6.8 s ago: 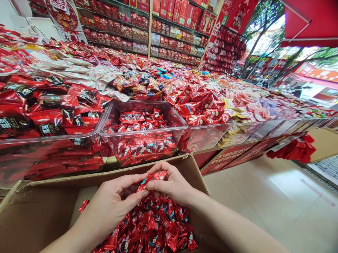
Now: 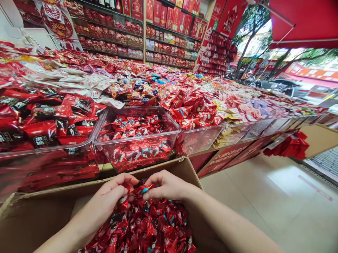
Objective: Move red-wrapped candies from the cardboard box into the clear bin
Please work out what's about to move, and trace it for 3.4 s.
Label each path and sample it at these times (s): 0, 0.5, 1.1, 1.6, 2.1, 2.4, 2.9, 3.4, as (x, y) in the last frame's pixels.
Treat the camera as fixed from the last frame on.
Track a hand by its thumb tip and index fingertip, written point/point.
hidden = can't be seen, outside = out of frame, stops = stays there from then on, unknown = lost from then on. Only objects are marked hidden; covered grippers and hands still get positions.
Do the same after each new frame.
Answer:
red-wrapped candy: (126, 193) hidden hidden hidden hidden hidden (127, 186) (136, 185)
left hand: (131, 185)/(139, 181) (138, 186)/(137, 189) (141, 188)/(140, 192) (133, 178)/(137, 184) (138, 188)/(138, 199) (139, 189)/(140, 200) (135, 190)/(132, 170) (142, 189)/(134, 167)
right hand: (143, 200)/(141, 195) (145, 190)/(139, 185) (144, 196)/(139, 183) (147, 195)/(144, 188) (119, 140)/(115, 140) (119, 151)/(117, 144) (108, 127)/(114, 127) (137, 180)/(140, 183)

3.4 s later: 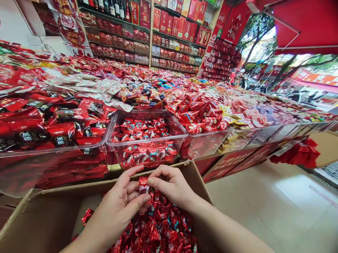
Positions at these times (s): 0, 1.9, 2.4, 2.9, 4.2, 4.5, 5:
red-wrapped candy: hidden hidden hidden hidden (148, 185) (148, 181) (145, 177)
right hand: (145, 182)/(148, 184) (116, 121)/(121, 126) (154, 226)/(154, 220) (151, 224)/(149, 228) (141, 202)/(147, 192) (141, 197)/(147, 187) (144, 185)/(149, 186)

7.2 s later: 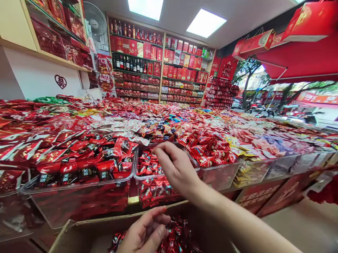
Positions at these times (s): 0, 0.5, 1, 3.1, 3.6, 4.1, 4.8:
right hand: (156, 152)/(152, 160) (170, 194)/(163, 203) (169, 203)/(166, 203) (157, 169)/(161, 167) outside (164, 226)/(164, 243) (170, 234)/(171, 218)

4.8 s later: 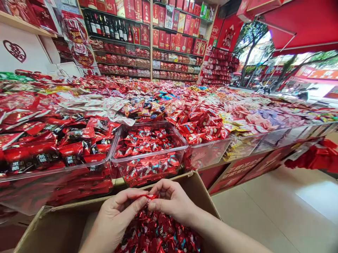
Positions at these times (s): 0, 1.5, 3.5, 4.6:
red-wrapped candy: (149, 200) (147, 141) hidden hidden
left hand: (148, 200)/(148, 196) (154, 219)/(155, 206) (157, 213)/(153, 221) (147, 202)/(140, 185)
right hand: (149, 214)/(153, 197) (150, 150)/(148, 146) (145, 224)/(143, 212) (152, 206)/(154, 193)

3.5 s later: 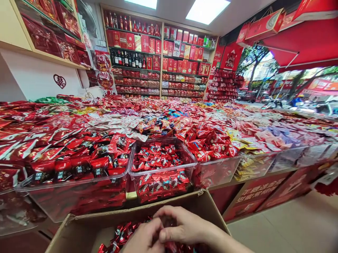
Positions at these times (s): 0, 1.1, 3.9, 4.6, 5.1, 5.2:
left hand: (169, 229)/(165, 238) (161, 215)/(154, 198) outside/(162, 233) (163, 220)/(165, 206) (162, 216)/(158, 200) (162, 215)/(158, 198)
right hand: (158, 239)/(155, 227) (165, 219)/(167, 207) (164, 250)/(166, 246) (168, 213)/(166, 211) (169, 219)/(169, 207) (169, 220)/(169, 206)

